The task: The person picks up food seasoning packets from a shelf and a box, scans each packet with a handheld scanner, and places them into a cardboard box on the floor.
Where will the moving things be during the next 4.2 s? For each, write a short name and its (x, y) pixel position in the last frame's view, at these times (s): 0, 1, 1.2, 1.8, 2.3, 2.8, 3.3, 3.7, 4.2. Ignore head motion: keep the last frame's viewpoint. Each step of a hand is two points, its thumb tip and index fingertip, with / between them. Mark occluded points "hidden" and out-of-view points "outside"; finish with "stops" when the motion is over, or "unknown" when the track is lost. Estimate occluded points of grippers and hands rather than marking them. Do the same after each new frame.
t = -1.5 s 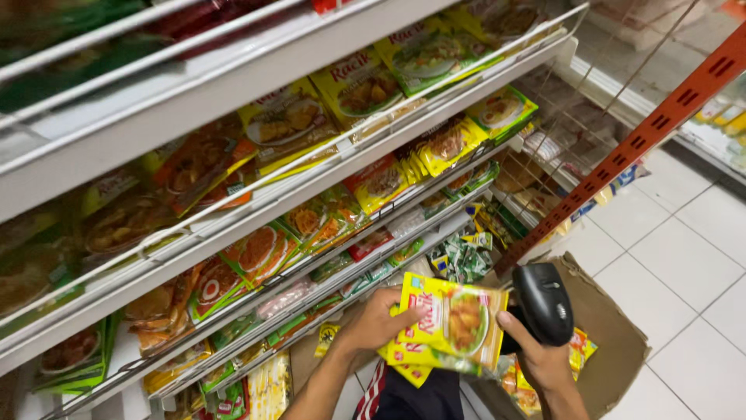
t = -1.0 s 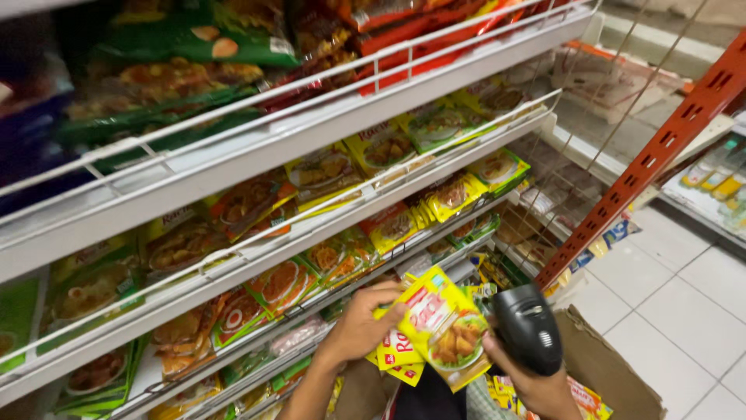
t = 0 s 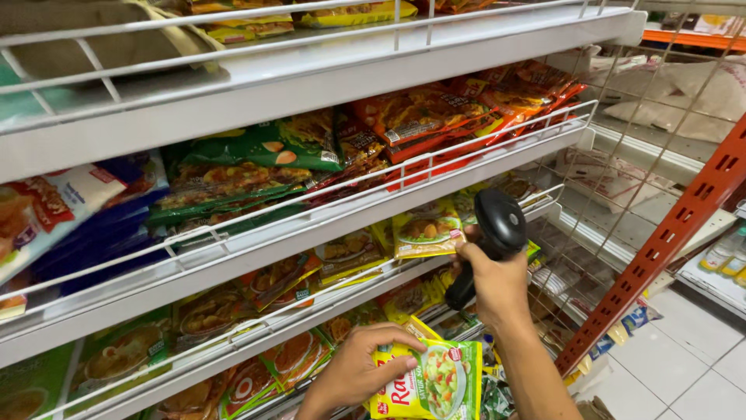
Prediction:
black handheld barcode scanner: (495, 228) (540, 288) (535, 334) (721, 369) (651, 354) (635, 347) (594, 270) (532, 220) (514, 227)
green and yellow Racik vegetable soup packet: (427, 380) (448, 345) (468, 357) (594, 344) (551, 359) (535, 331) (512, 242) (480, 208) (473, 208)
yellow Racik fried chicken seasoning packet: (417, 331) (431, 401) outside (487, 379) (465, 395) outside (474, 351) (447, 324) (443, 323)
left hand: (415, 364)/(421, 350) (421, 342)/(420, 306) (446, 352)/(430, 305) (463, 385)/(465, 350) (444, 366)/(449, 362) (476, 374)/(488, 339) (470, 297)/(457, 246) (464, 294)/(452, 251) (460, 289)/(449, 250)
right hand: (460, 242)/(467, 230) (500, 306)/(503, 282) (502, 354)/(516, 326) (645, 368)/(666, 361) (602, 371)/(611, 351) (580, 355)/(588, 325) (541, 273)/(564, 250) (503, 229)/(515, 218) (483, 225)/(492, 226)

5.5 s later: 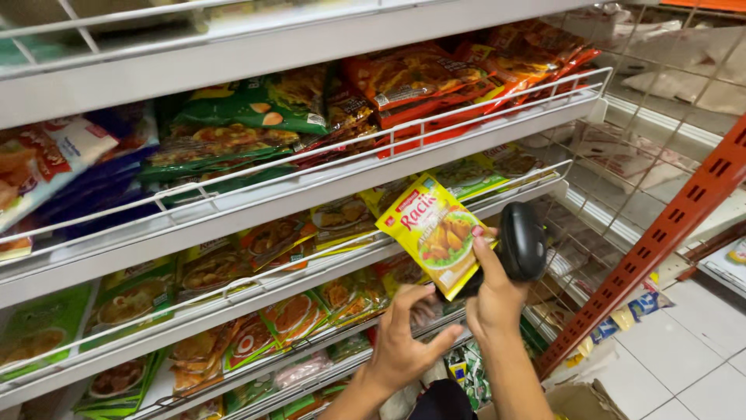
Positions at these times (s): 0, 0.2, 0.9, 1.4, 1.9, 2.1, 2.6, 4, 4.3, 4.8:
black handheld barcode scanner: (519, 243) (496, 235) (454, 214) (484, 257) outside outside outside outside outside outside
yellow Racik fried chicken seasoning packet: (437, 234) (415, 228) (398, 206) (398, 206) hidden hidden hidden hidden hidden hidden
left hand: (461, 330)/(431, 287) (418, 279)/(409, 264) (390, 235)/(386, 229) (432, 269)/(430, 250) outside outside outside outside outside outside
right hand: (476, 242)/(491, 230) (459, 240)/(479, 218) (418, 220)/(440, 209) (446, 262)/(465, 241) outside outside outside outside outside outside

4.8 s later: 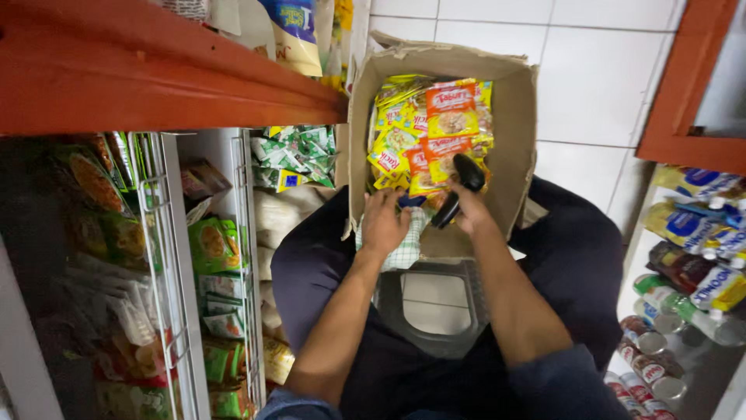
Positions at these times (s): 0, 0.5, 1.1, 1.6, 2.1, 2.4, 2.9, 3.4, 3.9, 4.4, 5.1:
black handheld barcode scanner: (465, 176) (480, 230) (555, 350) (536, 307) (530, 305) (528, 286) (508, 317) (498, 309) (483, 295) (439, 338) (408, 242)
orange Taburi seasoning packet: (434, 182) (451, 273) outside outside outside outside outside outside outside outside outside
white and green checkered cloth: (400, 243) (400, 243) (400, 243) (400, 243) (400, 243) (400, 243) (400, 243) hidden hidden hidden (395, 211)
left hand: (408, 210)/(401, 190) (406, 207)/(409, 205) (433, 288)/(422, 251) (434, 323)/(424, 283) (412, 310)/(421, 287) (415, 312)/(421, 291) (450, 355)/(417, 287) (384, 311)/(408, 283) (411, 318)/(390, 270) (388, 311)/(349, 272) (360, 302)/(334, 279)
right hand: (450, 182)/(450, 182) (461, 246)/(454, 224) (519, 374)/(512, 334) (491, 336)/(508, 296) (485, 330)/(484, 291) (491, 313)/(478, 285) (467, 344)/(474, 295) (459, 331)/(469, 299) (449, 315)/(453, 295) (421, 368)/(429, 357) (402, 261)/(402, 241)

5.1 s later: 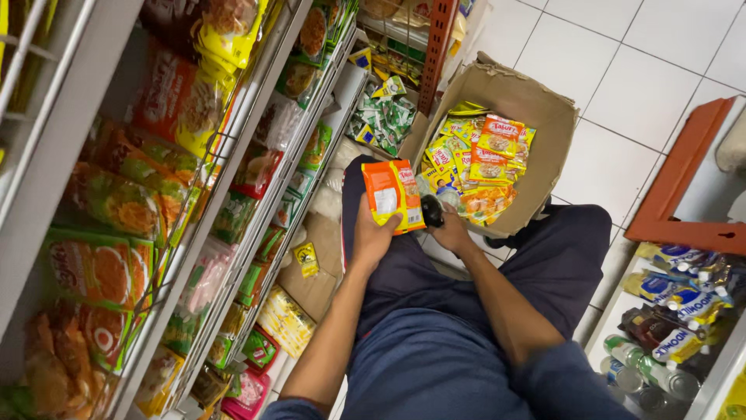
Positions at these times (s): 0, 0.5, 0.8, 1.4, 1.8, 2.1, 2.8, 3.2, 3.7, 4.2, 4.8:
black handheld barcode scanner: (432, 211) (509, 216) (463, 230) (438, 226) (497, 211) (464, 231) (456, 200) (416, 235) (417, 236) (461, 207) (457, 196)
orange Taburi seasoning packet: (393, 196) (400, 185) (423, 231) (399, 195) (419, 218) (403, 225) (312, 215) (345, 206) (348, 203) (361, 199) (398, 204)
white and green checkered cloth: (424, 190) (461, 185) (468, 182) (434, 174) (460, 184) (432, 243) (375, 191) (398, 214) (383, 254) (362, 265) (362, 265)
left hand: (400, 216)/(385, 193) (399, 199)/(401, 186) (429, 223)/(436, 214) (393, 206)/(402, 184) (411, 216)/(410, 195) (395, 214)/(393, 206) (292, 217)/(289, 195) (329, 206)/(329, 191) (328, 204)/(331, 188) (362, 207)/(350, 192) (377, 222)/(379, 211)
right hand: (422, 227)/(428, 209) (491, 228)/(491, 206) (446, 236)/(465, 209) (428, 236)/(448, 201) (470, 222)/(464, 194) (444, 250)/(431, 225) (432, 220)/(413, 195) (407, 257)/(411, 230) (401, 256)/(395, 234) (429, 220)/(437, 206) (446, 205)/(425, 190)

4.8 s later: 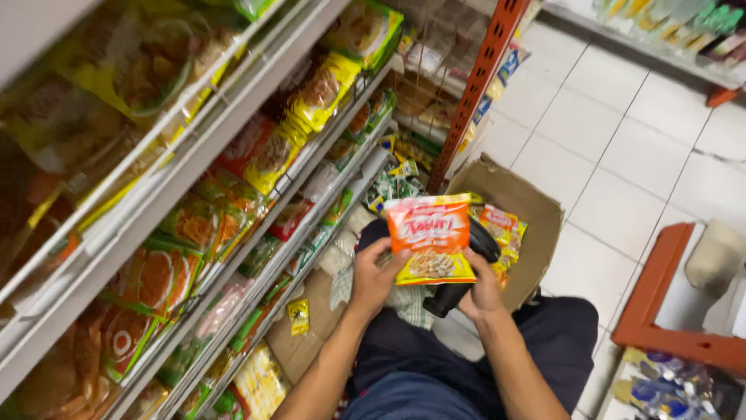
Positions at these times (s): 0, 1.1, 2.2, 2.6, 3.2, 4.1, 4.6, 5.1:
black handheld barcode scanner: (479, 246) (464, 194) (373, 145) (340, 134) (308, 164) (524, 284) (512, 259) (509, 260)
orange Taburi seasoning packet: (430, 239) (390, 172) (300, 163) (275, 164) (286, 153) stops
left hand: (409, 252)/(411, 244) (361, 218)/(352, 196) (294, 235)/(288, 218) (264, 221)/(256, 212) (291, 214)/(270, 199) (480, 269)/(484, 255) (473, 266)/(472, 261) (482, 280)/(480, 273)
right hand: (469, 251)/(450, 237) (426, 213)/(440, 191) (344, 167)/(351, 147) (307, 157)/(321, 137) (296, 187)/(304, 161) (514, 270)/(509, 272) (497, 256)/(497, 262) (496, 256)/(497, 259)

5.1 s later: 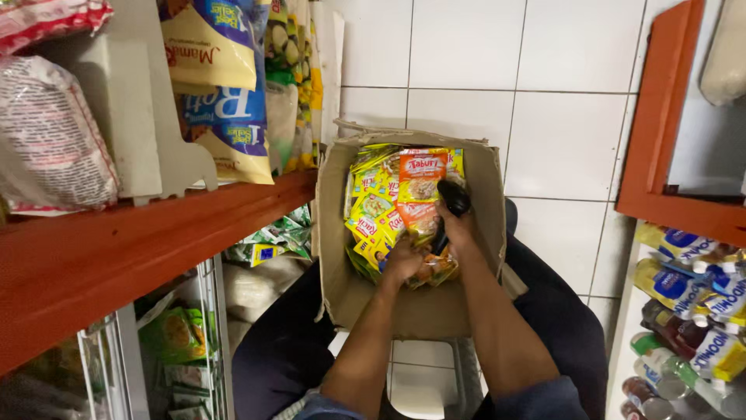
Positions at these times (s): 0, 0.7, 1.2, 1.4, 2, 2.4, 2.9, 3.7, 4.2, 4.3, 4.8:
black handheld barcode scanner: (452, 199) (452, 215) (445, 222) (444, 220) (500, 307) (472, 378) (501, 414) outside outside outside outside
orange Taburi seasoning packet: (422, 176) (426, 196) (419, 209) (405, 229) (436, 326) (407, 419) outside outside outside outside outside
orange Taburi seasoning packet: (418, 219) (417, 218) (405, 220) (394, 236) (410, 410) outside outside outside outside outside outside
left hand: (428, 246)/(424, 233) (419, 222)/(407, 212) (405, 228)/(391, 218) (394, 236)/(388, 230) (398, 347)/(405, 307) (399, 406)/(396, 360) outside/(371, 395) outside/(348, 395) outside/(336, 400) outside/(345, 409) outside/(320, 412)
right hand: (435, 204)/(438, 203) (437, 221)/(449, 229) (429, 231)/(438, 235) (430, 231)/(434, 236) (461, 325)/(474, 299) (440, 403)/(447, 373) outside/(465, 406) outside outside outside outside

